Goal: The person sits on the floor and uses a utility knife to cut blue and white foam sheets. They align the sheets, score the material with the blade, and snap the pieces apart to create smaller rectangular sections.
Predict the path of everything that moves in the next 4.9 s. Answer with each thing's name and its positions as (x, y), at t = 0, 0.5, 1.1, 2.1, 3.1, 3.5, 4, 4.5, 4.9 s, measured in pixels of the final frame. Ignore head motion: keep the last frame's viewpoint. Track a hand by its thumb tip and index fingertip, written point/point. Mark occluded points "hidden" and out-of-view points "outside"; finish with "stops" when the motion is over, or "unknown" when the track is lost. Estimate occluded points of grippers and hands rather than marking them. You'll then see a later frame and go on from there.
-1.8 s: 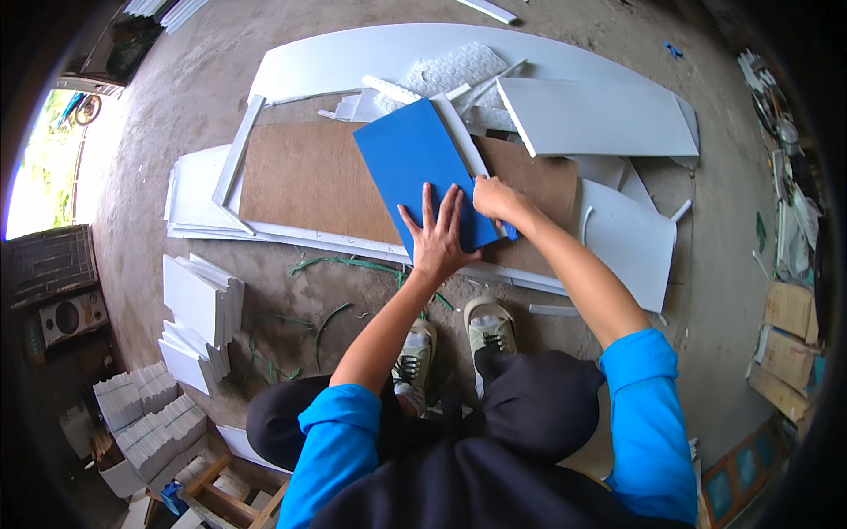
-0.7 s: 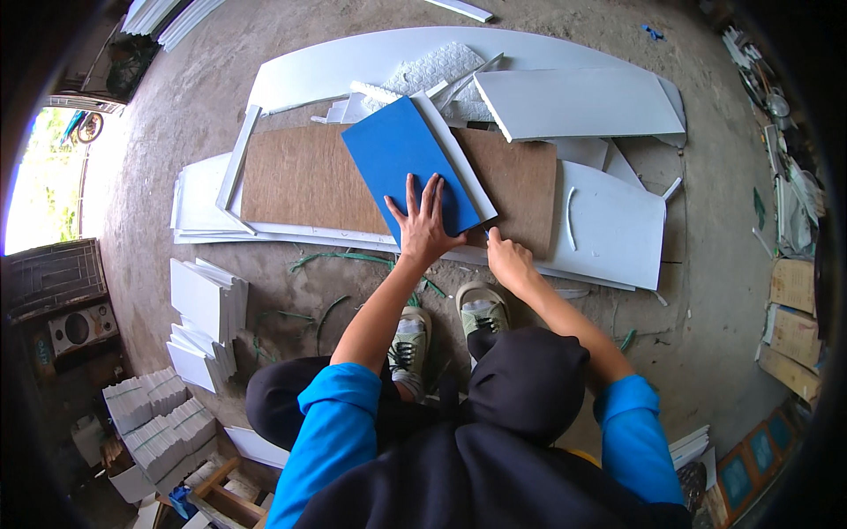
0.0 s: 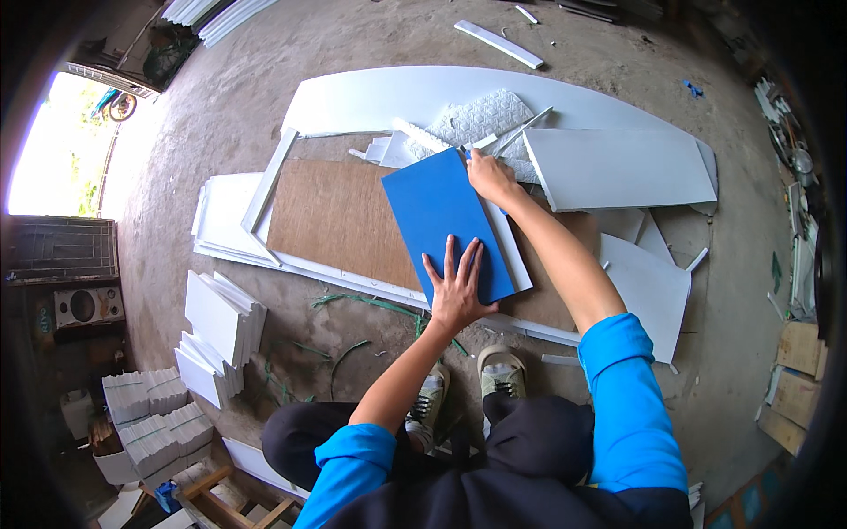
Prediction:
blue rectangular foam sheet: (446, 227) (447, 226) (448, 223) (444, 226) (381, 253) stops
white rectangular foam sheet: (507, 241) (507, 241) (507, 241) (507, 241) (481, 200) (454, 313) (456, 296) (464, 299) (463, 294)
blue utility knife: (468, 156) (493, 215) (520, 290) (515, 192) (569, 124) (618, 195) (616, 266) (610, 258) (571, 201)
left hand: (493, 306)/(479, 245) (495, 306)/(479, 245) (496, 303)/(479, 242) (498, 242)/(449, 205) (404, 203)/(363, 178) (428, 110)/(390, 62) (466, 182)/(436, 158) (487, 173)/(479, 146) (483, 174)/(478, 146)
right hand: (468, 160)/(477, 159) (469, 168)/(472, 171) (521, 301)/(526, 295) (497, 204)/(515, 196) (545, 150)/(575, 118) (576, 206)/(601, 175) (607, 268)/(593, 241) (613, 259)/(600, 262) (574, 233)/(579, 232)

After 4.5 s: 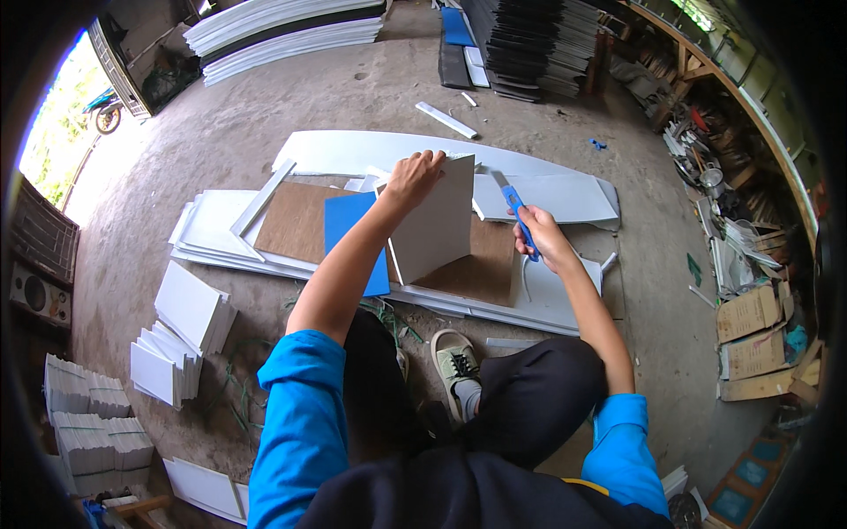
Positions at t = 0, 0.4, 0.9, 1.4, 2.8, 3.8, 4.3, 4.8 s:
blue utility knife: (517, 212) (488, 178) (476, 184) (476, 184) (473, 190) (467, 187) (466, 194) (466, 198)
left hand: (441, 174)/(436, 160) (438, 174)/(436, 159) (451, 173)/(444, 160) (455, 175)/(448, 163) (454, 183)/(455, 166) (467, 174)/(460, 167) unknown
right hand: (519, 209)/(513, 219) (492, 192)/(496, 200) (479, 197)/(488, 206) (477, 197)/(489, 205) (478, 206)/(485, 203) (474, 202)/(476, 202) (467, 201)/(475, 203) (471, 210)/(474, 208)

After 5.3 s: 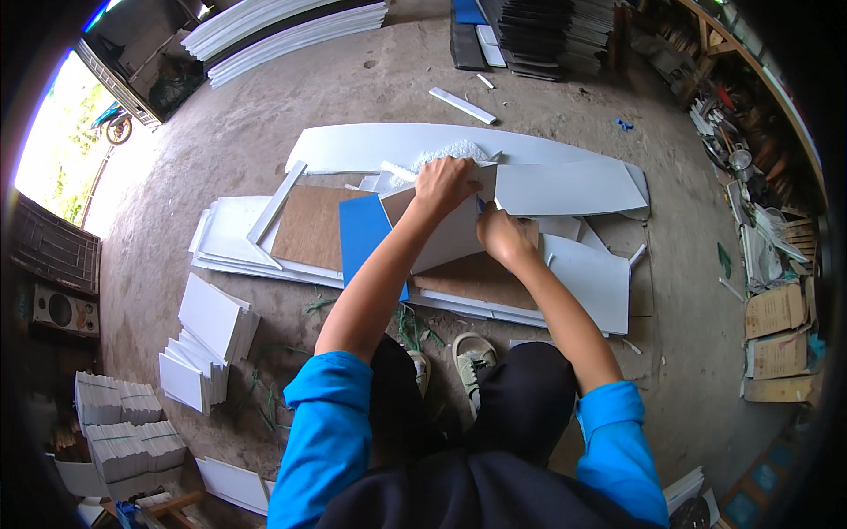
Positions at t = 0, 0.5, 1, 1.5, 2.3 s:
white rectangular foam sheet: (446, 230) (444, 227) (440, 214) stops
blue utility knife: (482, 206) (499, 278) (501, 256) (488, 252) (478, 270)
left hand: (479, 189)/(466, 177) (479, 192)/(463, 177) (474, 166)/(463, 150) (472, 171)/(473, 150) (476, 188)/(471, 158)
right hand: (483, 218)/(489, 215) (488, 269)/(490, 276) (499, 263)/(506, 266) (487, 261)/(495, 261) (479, 282)/(484, 279)

